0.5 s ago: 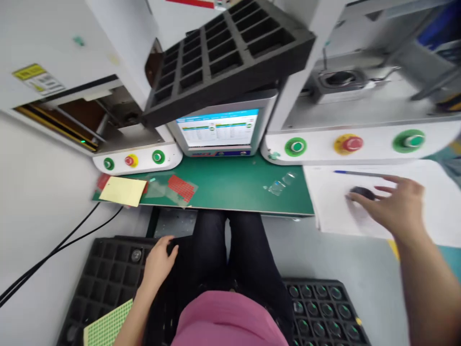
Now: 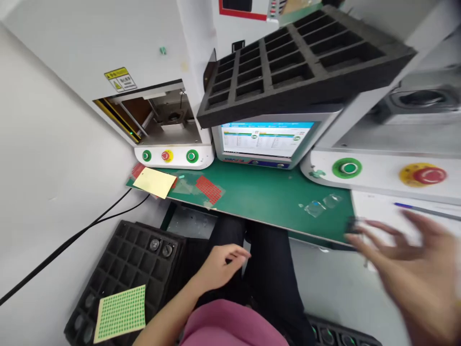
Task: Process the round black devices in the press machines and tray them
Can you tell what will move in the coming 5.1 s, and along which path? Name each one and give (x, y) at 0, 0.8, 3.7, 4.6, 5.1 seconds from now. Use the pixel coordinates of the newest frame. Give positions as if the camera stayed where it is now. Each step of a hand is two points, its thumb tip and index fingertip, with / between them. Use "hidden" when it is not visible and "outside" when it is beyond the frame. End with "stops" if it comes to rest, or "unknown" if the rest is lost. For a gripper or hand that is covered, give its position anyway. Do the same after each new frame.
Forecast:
round black device: (374, 241) (276, 254) (139, 246) hidden hidden
round black device: (173, 117) (173, 117) (173, 117) (168, 115) (164, 116)
left hand: (240, 255)/(247, 255) (282, 253)/(268, 254) (145, 232)/(140, 228) (172, 116)/(169, 116) (171, 112)/(170, 111)

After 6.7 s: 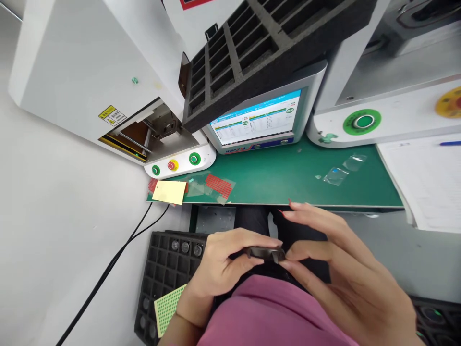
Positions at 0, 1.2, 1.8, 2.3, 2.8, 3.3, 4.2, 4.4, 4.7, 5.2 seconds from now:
round black device: (265, 254) (287, 251) (303, 243) (305, 238) (243, 186) (249, 204) (252, 217) (260, 218) (268, 215) (264, 219)
clear film with blue tab: (336, 176) (336, 176) (336, 176) (336, 176) (336, 176) (335, 169) (335, 175) (332, 199) (284, 237) (276, 222)
left hand: (263, 259)/(281, 244) (286, 261)/(304, 245) (291, 252)/(311, 235) (294, 248)/(310, 229) (235, 200)/(236, 191) (241, 204)/(241, 203) (255, 212)/(254, 214) (265, 214)/(261, 217) (277, 215)/(274, 214) (251, 215)/(284, 213)
right hand: (288, 252)/(288, 260) (307, 252)/(306, 260) (320, 243)/(314, 250) (323, 239)/(316, 243) (336, 226)/(331, 227) (342, 168)/(347, 149) (347, 167)/(371, 146) (346, 194)/(386, 159) (301, 223)/(327, 187) (293, 221)/(321, 189)

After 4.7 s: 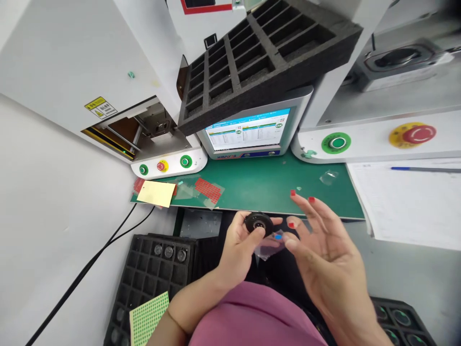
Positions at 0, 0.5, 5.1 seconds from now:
round black device: (259, 225) (248, 232) hidden
round black device: (397, 58) (397, 58) (316, 158)
clear film with blue tab: (270, 245) (259, 232) hidden
left hand: (266, 224)/(261, 222) (242, 224)/(272, 222) (215, 225)/(217, 232)
right hand: (288, 233)/(311, 201) (280, 231)/(306, 202) (348, 147)/(339, 124)

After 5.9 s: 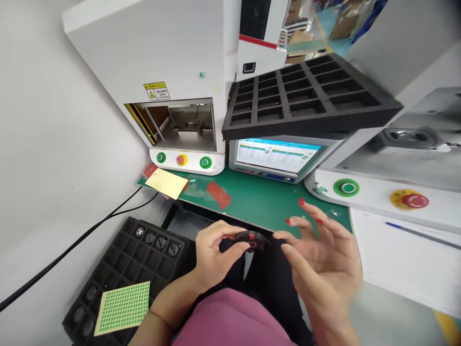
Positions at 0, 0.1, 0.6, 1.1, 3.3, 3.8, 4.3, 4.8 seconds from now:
round black device: (251, 239) (253, 240) (263, 244) (268, 249) (271, 254) (272, 253) (265, 249) (280, 243)
left hand: (250, 241)/(248, 235) (253, 246)/(252, 236) (260, 252)/(263, 241) (265, 257)/(268, 247) (268, 259)/(271, 249) (268, 257)/(272, 249) (262, 255)/(267, 246) (271, 247)/(280, 241)
right hand: (286, 242)/(326, 222) (280, 249)/(324, 233) (279, 246)/(279, 248) (284, 248)/(274, 246) (286, 249)/(282, 263) unknown

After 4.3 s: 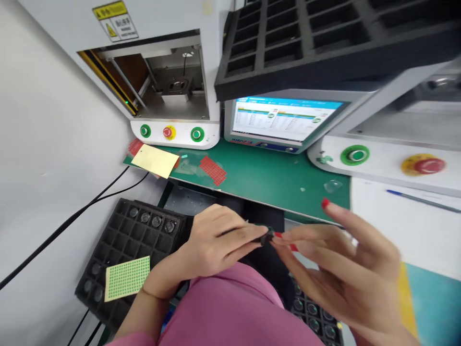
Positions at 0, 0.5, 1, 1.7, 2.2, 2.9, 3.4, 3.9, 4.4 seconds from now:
round black device: (264, 235) (282, 228) (301, 219) (304, 182) (313, 189) (334, 207) (309, 235) (308, 217) (334, 223)
clear plastic film: (333, 185) (333, 185) (333, 185) (333, 185) (339, 176) (374, 226) (418, 259) (396, 266) (381, 263)
left hand: (260, 242)/(267, 232) (271, 231)/(282, 225) (292, 223)/(297, 217) (318, 176)/(317, 184) (338, 180)/(325, 176) (343, 221)/(340, 223) (332, 231)/(332, 229) (319, 206)/(308, 219) (356, 229)/(328, 220)
right hand: (288, 241)/(283, 247) (306, 233)/(306, 240) (318, 225)/(328, 218) (404, 237)/(460, 237) (453, 245)/outside (403, 228)/outside outside (434, 270)/outside (414, 268)/outside

